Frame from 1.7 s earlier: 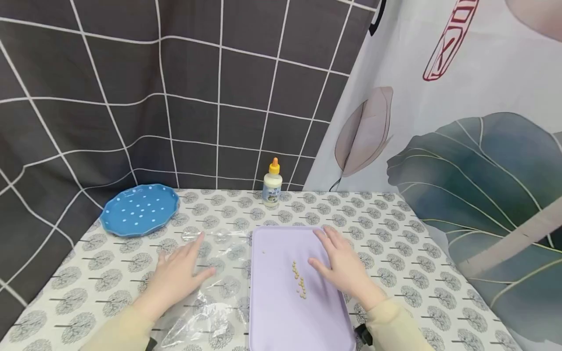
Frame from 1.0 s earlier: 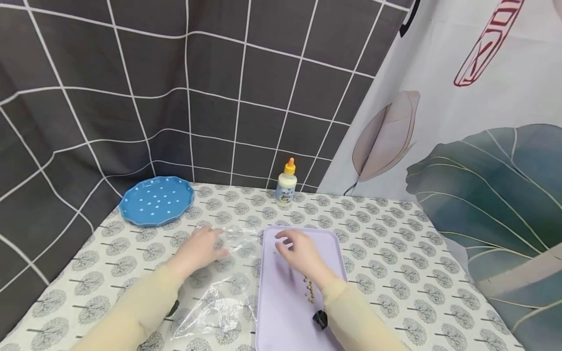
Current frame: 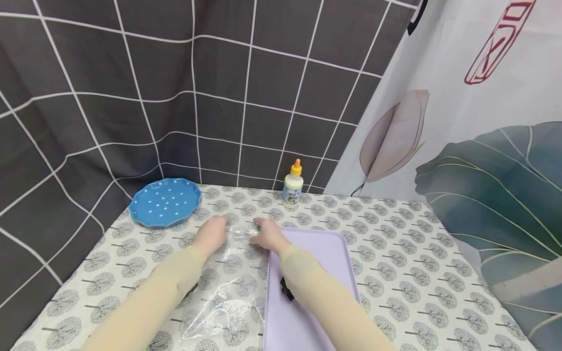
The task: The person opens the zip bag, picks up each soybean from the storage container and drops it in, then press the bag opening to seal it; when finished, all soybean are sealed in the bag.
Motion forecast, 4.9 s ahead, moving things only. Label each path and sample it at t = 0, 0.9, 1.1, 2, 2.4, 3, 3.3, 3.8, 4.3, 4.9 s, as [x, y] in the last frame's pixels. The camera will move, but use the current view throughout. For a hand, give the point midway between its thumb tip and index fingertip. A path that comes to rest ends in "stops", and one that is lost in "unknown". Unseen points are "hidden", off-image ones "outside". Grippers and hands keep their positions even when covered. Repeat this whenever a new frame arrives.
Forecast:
clear plastic zip bag: [228, 280] [231, 291] [232, 297] [228, 295] [229, 295] [231, 290] [231, 289] [231, 286] [231, 285] [241, 284]
left hand: [229, 223] [246, 235] [258, 243] [274, 263] [274, 264] [278, 263] [280, 268] [285, 265] [284, 268] [279, 268]
right hand: [254, 231] [268, 249] [269, 254] [269, 274] [273, 275] [281, 275] [282, 276] [280, 278] [283, 280] [299, 274]

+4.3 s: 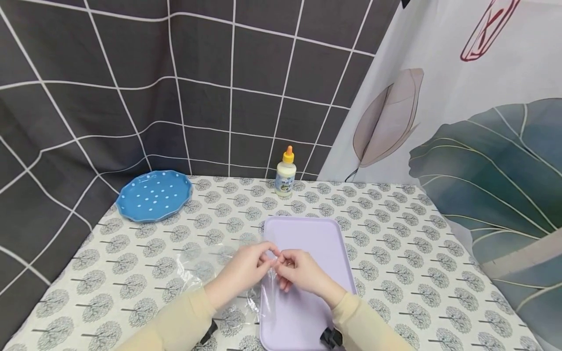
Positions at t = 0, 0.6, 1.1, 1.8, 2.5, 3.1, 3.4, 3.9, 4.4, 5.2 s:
clear plastic zip bag: [225, 279] [235, 278] [242, 277] [246, 276] [249, 277] [248, 279] [242, 281] [238, 279] stops
left hand: [279, 260] [273, 260] [267, 264] [257, 270] [257, 269] [263, 263] [268, 269] stops
right hand: [278, 271] [294, 265] [299, 267] [304, 271] [309, 270] [305, 270] [302, 267] [321, 259] [312, 256] [312, 257]

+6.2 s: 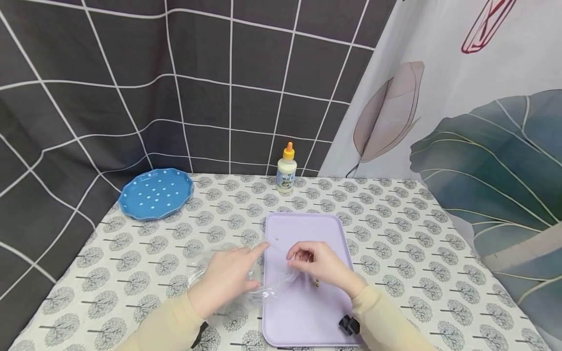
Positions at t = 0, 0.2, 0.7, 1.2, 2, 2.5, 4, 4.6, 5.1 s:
soybean: hidden hidden hidden hidden [312, 256] [298, 264] hidden hidden hidden
right hand: [292, 265] [297, 264] [313, 256] [315, 254] [315, 257] [301, 268] [318, 264] [319, 266] [319, 269]

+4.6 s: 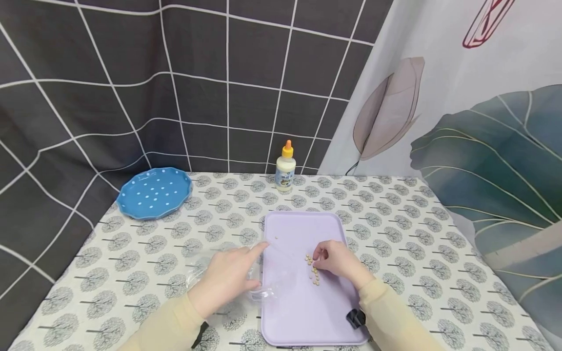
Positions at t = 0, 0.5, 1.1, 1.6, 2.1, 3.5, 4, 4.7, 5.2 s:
soybean: hidden hidden hidden hidden [313, 267] [294, 261] hidden hidden hidden
right hand: [318, 265] [318, 268] [316, 270] [315, 265] [318, 270] [298, 266] [315, 272] [321, 287] [319, 283]

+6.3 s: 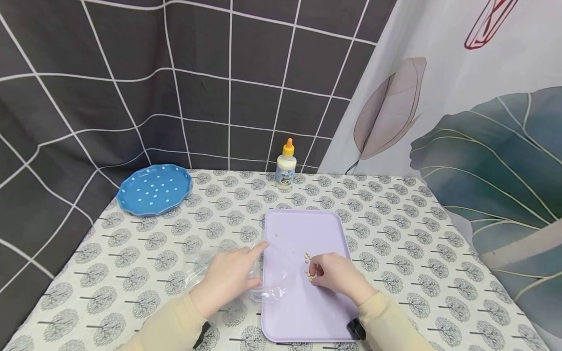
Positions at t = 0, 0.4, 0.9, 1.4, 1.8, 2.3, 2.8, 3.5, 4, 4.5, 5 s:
soybean: hidden [311, 278] [294, 270] hidden hidden hidden hidden hidden hidden hidden hidden
soybean: hidden hidden hidden hidden [316, 272] [316, 272] [317, 270] [296, 265] hidden hidden hidden
right hand: [315, 282] [314, 279] [298, 273] [312, 270] [328, 265] [327, 273] [320, 270] [300, 269] [311, 266] [319, 273] [320, 275]

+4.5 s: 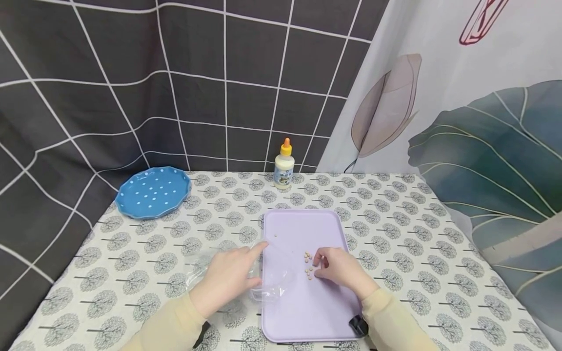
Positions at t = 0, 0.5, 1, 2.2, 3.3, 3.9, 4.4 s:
soybean: [313, 271] [315, 272] [308, 260] hidden hidden hidden hidden
soybean: hidden hidden hidden hidden hidden [314, 265] [295, 267]
right hand: [318, 273] [320, 275] [313, 265] [311, 265] [317, 267] [317, 266] [301, 271]

